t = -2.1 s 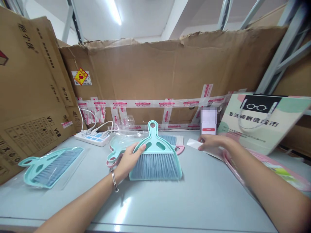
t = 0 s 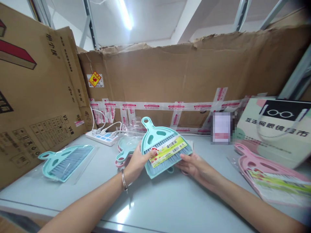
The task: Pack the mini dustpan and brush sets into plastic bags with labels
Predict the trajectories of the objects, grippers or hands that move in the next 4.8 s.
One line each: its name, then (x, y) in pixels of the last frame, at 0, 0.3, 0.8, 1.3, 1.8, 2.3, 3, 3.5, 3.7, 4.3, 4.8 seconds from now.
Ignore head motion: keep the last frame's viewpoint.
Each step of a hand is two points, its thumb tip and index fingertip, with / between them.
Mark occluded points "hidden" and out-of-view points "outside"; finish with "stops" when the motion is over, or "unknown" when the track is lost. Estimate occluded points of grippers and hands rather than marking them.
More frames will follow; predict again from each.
teal dustpan and brush set: (163, 148) (170, 151) (172, 154) (183, 144) (183, 145) (182, 145) (182, 145) (180, 147) (178, 149) (175, 158) (178, 157)
green and yellow paper label: (168, 151) (176, 161) (178, 162) (188, 152) (188, 153) (188, 153) (188, 152) (186, 154) (186, 156) (181, 163) (182, 160)
clear plastic bag: (130, 135) (130, 135) (130, 135) (135, 131) (136, 134) (135, 130) (136, 137) (139, 138) (141, 136) (163, 127) (167, 131)
left hand: (158, 151)/(153, 140) (164, 158)/(156, 144) (155, 147)/(151, 138) (140, 139)/(144, 135) (141, 149)/(138, 134) (132, 130)/(133, 131) (127, 132)/(121, 125) (136, 146)/(137, 146) (136, 140)/(138, 141) (153, 143)/(155, 145) (164, 153)/(168, 153)
right hand: (180, 152)/(175, 147) (175, 156)/(174, 152) (179, 157)/(178, 153) (188, 150)/(188, 145) (188, 150)/(188, 146) (188, 150)/(188, 147) (188, 150)/(188, 145) (186, 151)/(186, 148) (186, 152)/(184, 150) (182, 158)/(179, 154) (183, 156)/(179, 153)

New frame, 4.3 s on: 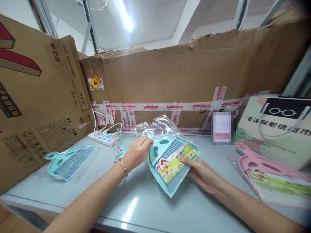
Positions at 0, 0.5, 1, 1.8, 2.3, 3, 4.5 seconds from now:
teal dustpan and brush set: (171, 159) (174, 157) (174, 150) (170, 152) (167, 146) (164, 143) (170, 135)
green and yellow paper label: (177, 163) (177, 160) (180, 155) (170, 156) (167, 151) (165, 144) (171, 141)
clear plastic bag: (159, 128) (162, 132) (165, 134) (169, 147) (167, 146) (164, 149) (170, 136)
left hand: (150, 143)/(152, 145) (160, 153)/(164, 153) (163, 149)/(163, 142) (160, 154)/(158, 149) (156, 152)/(156, 146) (155, 148)/(152, 142) (157, 150)/(145, 132)
right hand: (178, 158)/(175, 154) (178, 156)/(176, 153) (180, 153)/(179, 151) (180, 155)/(177, 151) (184, 156)/(180, 151) (180, 152)/(180, 153) (184, 148)/(183, 144)

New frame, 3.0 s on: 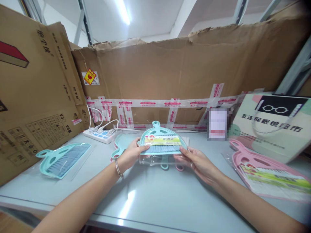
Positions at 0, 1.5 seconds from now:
teal dustpan and brush set: (161, 140) (167, 131)
green and yellow paper label: (162, 140) (168, 138)
clear plastic bag: (161, 146) (167, 133)
left hand: (152, 145)/(149, 139) (154, 146)/(142, 128)
right hand: (177, 148)/(177, 149) (181, 145)/(180, 140)

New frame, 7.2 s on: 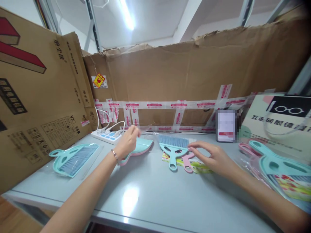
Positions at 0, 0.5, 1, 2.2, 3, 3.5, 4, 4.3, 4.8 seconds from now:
teal mini dustpan: (140, 146) (142, 138) (212, 165) (154, 131) (173, 151) (176, 157) (178, 158) (177, 163) (175, 164)
teal mini brush: (173, 150) (173, 150) (173, 150) hidden (174, 150) (173, 155) (176, 156) (175, 160) (174, 161)
left hand: (133, 137)/(139, 138) (137, 140)/(137, 143) (169, 141)/(173, 150) (145, 127)/(144, 125) (163, 140)/(166, 137) (169, 144)/(169, 140) (169, 146)/(170, 142) (169, 147)/(170, 148) (170, 144)/(167, 153)
right hand: (191, 149)/(187, 150) (195, 149)/(191, 151) (209, 134)/(194, 146) unknown

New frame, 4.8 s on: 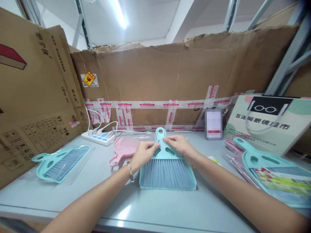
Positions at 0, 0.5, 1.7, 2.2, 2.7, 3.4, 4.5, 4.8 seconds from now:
teal mini dustpan: (166, 163) (166, 163) (157, 152) (159, 153) (162, 156) (161, 151) (187, 128) (186, 129)
teal mini brush: (165, 161) (165, 160) (157, 152) (158, 153) (161, 153) (160, 150) (186, 127) (185, 128)
green and yellow paper label: (213, 161) (213, 161) (204, 163) (203, 129) (164, 161) (162, 159) (190, 130) (191, 129)
left hand: (162, 144)/(159, 153) (161, 145)/(159, 152) (151, 137)/(153, 136) (152, 138)/(154, 137) (154, 140)/(157, 140) (159, 156)/(160, 143) (142, 154)/(145, 147) (141, 138)/(143, 141)
right hand: (159, 140)/(162, 145) (160, 139)/(162, 144) (206, 164)/(201, 152) (202, 132)/(203, 137) (169, 159)/(174, 161) (167, 155)/(171, 137) (187, 129)/(189, 123) (189, 129)/(190, 123)

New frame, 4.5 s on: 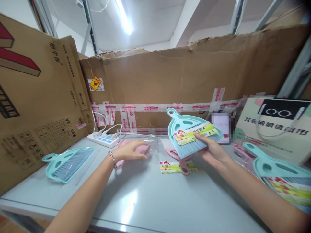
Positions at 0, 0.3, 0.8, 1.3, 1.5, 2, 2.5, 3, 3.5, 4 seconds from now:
teal mini dustpan: (191, 132) (191, 133) (197, 128) (199, 132) (193, 146) (184, 151) (170, 149) (170, 146) (169, 156) (164, 145)
teal mini brush: (190, 131) (190, 132) (196, 128) (199, 131) (194, 145) (185, 151) (171, 149) (170, 145) (168, 153) (163, 144)
green and yellow paper label: (195, 133) (196, 133) (204, 129) (208, 132) (202, 145) (192, 151) (178, 149) (174, 147) (168, 153) (162, 139)
clear plastic bag: (143, 146) (143, 142) (147, 128) (147, 132) (147, 128) (154, 143) (156, 136) (164, 132) (168, 149) (165, 145)
left hand: (145, 157)/(149, 150) (145, 141)/(147, 144) (128, 123)/(127, 125) (127, 127)/(125, 124) (129, 127)/(128, 124) (137, 130)/(136, 129) (122, 122)/(131, 123) (165, 150)/(162, 142) (159, 147)/(160, 150) (153, 147)/(156, 142)
right hand: (192, 133)/(194, 127) (194, 133)/(195, 127) (201, 129)/(202, 121) (204, 132)/(203, 125) (199, 141)/(195, 135) (191, 148)/(186, 142) (176, 147)/(174, 146) (177, 143)/(178, 141) (176, 150)/(175, 150) (180, 152)/(177, 146)

